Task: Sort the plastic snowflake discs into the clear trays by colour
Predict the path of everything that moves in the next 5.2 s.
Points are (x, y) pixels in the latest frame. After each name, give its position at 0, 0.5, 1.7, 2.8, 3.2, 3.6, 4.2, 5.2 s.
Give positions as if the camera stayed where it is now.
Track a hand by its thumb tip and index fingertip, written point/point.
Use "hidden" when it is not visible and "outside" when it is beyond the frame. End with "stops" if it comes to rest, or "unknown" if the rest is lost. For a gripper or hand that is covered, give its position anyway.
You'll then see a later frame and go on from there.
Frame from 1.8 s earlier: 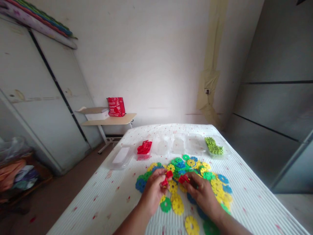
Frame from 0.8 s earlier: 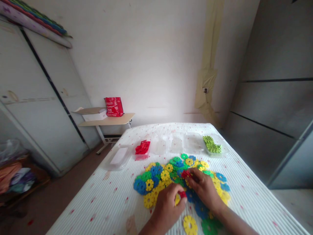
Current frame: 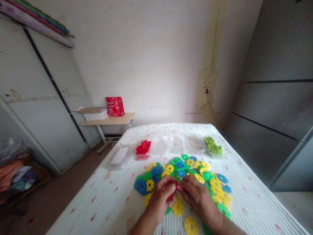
bunch of red plastic pieces: (170, 195) (167, 198) hidden (143, 146) stops
pile of mixed snowflake discs: (183, 183) (183, 183) (183, 183) (183, 185) (182, 188) (184, 192) stops
left hand: (175, 184)/(175, 184) (173, 183)/(172, 182) (143, 134)/(140, 132) (157, 182)/(155, 167) (168, 191)/(168, 175) (163, 172)/(166, 172) (164, 169)/(165, 163) (180, 170)/(179, 161)
right hand: (182, 190)/(176, 186) (184, 186)/(187, 191) (184, 192)/(177, 190) (201, 176)/(202, 166) (193, 182)/(190, 173) (202, 169)/(198, 169) (208, 167)/(205, 163) (182, 168)/(182, 160)

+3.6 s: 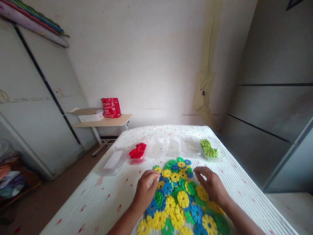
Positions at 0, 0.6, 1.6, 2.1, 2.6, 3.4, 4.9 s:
pile of mixed snowflake discs: (178, 197) (178, 197) (177, 197) (174, 201) (176, 204) stops
left hand: (157, 178)/(160, 177) (158, 174)/(160, 168) (175, 175)/(174, 164) (168, 179)/(171, 175) (159, 176)/(162, 176) (157, 176)/(156, 181) (157, 176)/(156, 180)
right hand: (197, 173)/(193, 173) (203, 171)/(201, 167) (177, 173)/(177, 164) (179, 194)/(173, 178) (195, 170)/(192, 173) (200, 184)/(198, 183) (210, 192)/(205, 188)

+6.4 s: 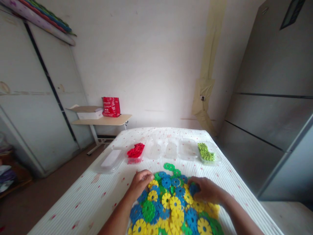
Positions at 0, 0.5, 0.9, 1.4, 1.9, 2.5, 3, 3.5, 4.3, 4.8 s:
bunch of blue snowflake discs: (194, 189) (197, 189) (199, 188) (189, 176) (186, 176) (192, 167) (185, 152) stops
left hand: (154, 176)/(153, 180) (154, 176)/(153, 180) (154, 176)/(153, 180) (155, 176)/(153, 180) (155, 176)/(154, 180) (154, 176)/(153, 180) (154, 176)/(154, 180) (148, 185)/(151, 182) (151, 193)/(156, 183) (151, 191)/(155, 184)
right hand: (199, 199)/(188, 187) (201, 198)/(194, 188) (203, 192)/(196, 188) (191, 181)/(185, 172) (189, 181)/(184, 178) (192, 170)/(190, 167) (192, 154)/(190, 150) (199, 172)/(196, 174) stops

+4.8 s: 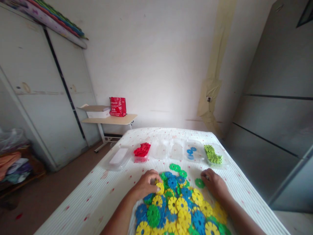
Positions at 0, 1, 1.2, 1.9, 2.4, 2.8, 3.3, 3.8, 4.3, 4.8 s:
bunch of yellow snowflake discs: (159, 188) (153, 184) (153, 182) (151, 178) (151, 180) (153, 176) (158, 180) (158, 181) (158, 182) (157, 150)
left hand: (157, 190)/(161, 184) (149, 183)/(151, 180) (148, 182)/(150, 180) (145, 179)/(150, 176) (146, 182)/(151, 176) (153, 176)/(154, 170) (158, 182)/(160, 173) (157, 183)/(159, 178) (155, 185)/(154, 181) (157, 151)/(156, 148)

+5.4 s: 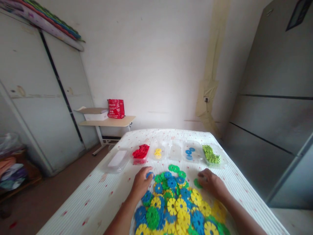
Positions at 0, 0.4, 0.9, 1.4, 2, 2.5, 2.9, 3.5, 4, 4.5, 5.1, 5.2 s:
pile of mixed snowflake discs: (178, 206) (178, 206) (175, 202) (175, 201) (172, 204) stops
bunch of green snowflake discs: (174, 168) (174, 168) (174, 168) (177, 169) (173, 168) (177, 169) (178, 155) (175, 151) stops
green snowflake disc: (198, 183) (198, 183) (183, 173) (183, 171) (180, 170) (177, 170) (175, 169) (175, 169) (176, 168) (171, 183) (196, 174) (197, 173)
left hand: (152, 175)/(153, 169) (156, 179)/(160, 177) (161, 180)/(164, 169) (164, 182)/(166, 184) (160, 182)/(162, 185) (159, 180)/(160, 186) (158, 179)/(160, 185) (158, 179)/(159, 186) (158, 179)/(159, 187) (159, 187)/(162, 184) (159, 184)/(159, 181) (157, 184)/(158, 180)
right hand: (201, 179)/(199, 178) (201, 183)/(200, 182) (186, 175)/(182, 172) (185, 171)/(182, 166) (176, 171)/(173, 167) (180, 172)/(177, 168) (178, 156)/(176, 154) (180, 162)/(177, 164) (177, 170)/(175, 168) (175, 186)/(169, 186) (195, 176)/(195, 178) (196, 174)/(196, 177)

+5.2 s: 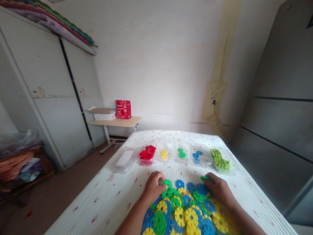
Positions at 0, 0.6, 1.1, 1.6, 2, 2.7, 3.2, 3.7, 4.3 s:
green snowflake disc: (205, 178) (203, 180) (203, 180) (202, 180) (201, 179) (176, 186) (187, 152) (188, 149) (188, 149)
small bunch of green snowflake discs: (167, 183) (164, 181) (163, 181) (161, 180) (165, 179) (173, 186) (183, 154) stops
left hand: (164, 187)/(164, 182) (160, 181)/(161, 181) (161, 181)/(162, 180) (160, 180)/(161, 175) (162, 180)/(162, 175) (172, 189)/(169, 185) (158, 177)/(156, 179) (164, 196)/(169, 188) (172, 198)/(175, 194)
right hand: (205, 179)/(205, 182) (203, 182)/(203, 183) (204, 182)/(202, 183) (204, 183)/(202, 184) (202, 180)/(199, 181) (181, 194)/(177, 192) (191, 152)/(188, 153) (221, 184)/(219, 186) (219, 184)/(218, 187)

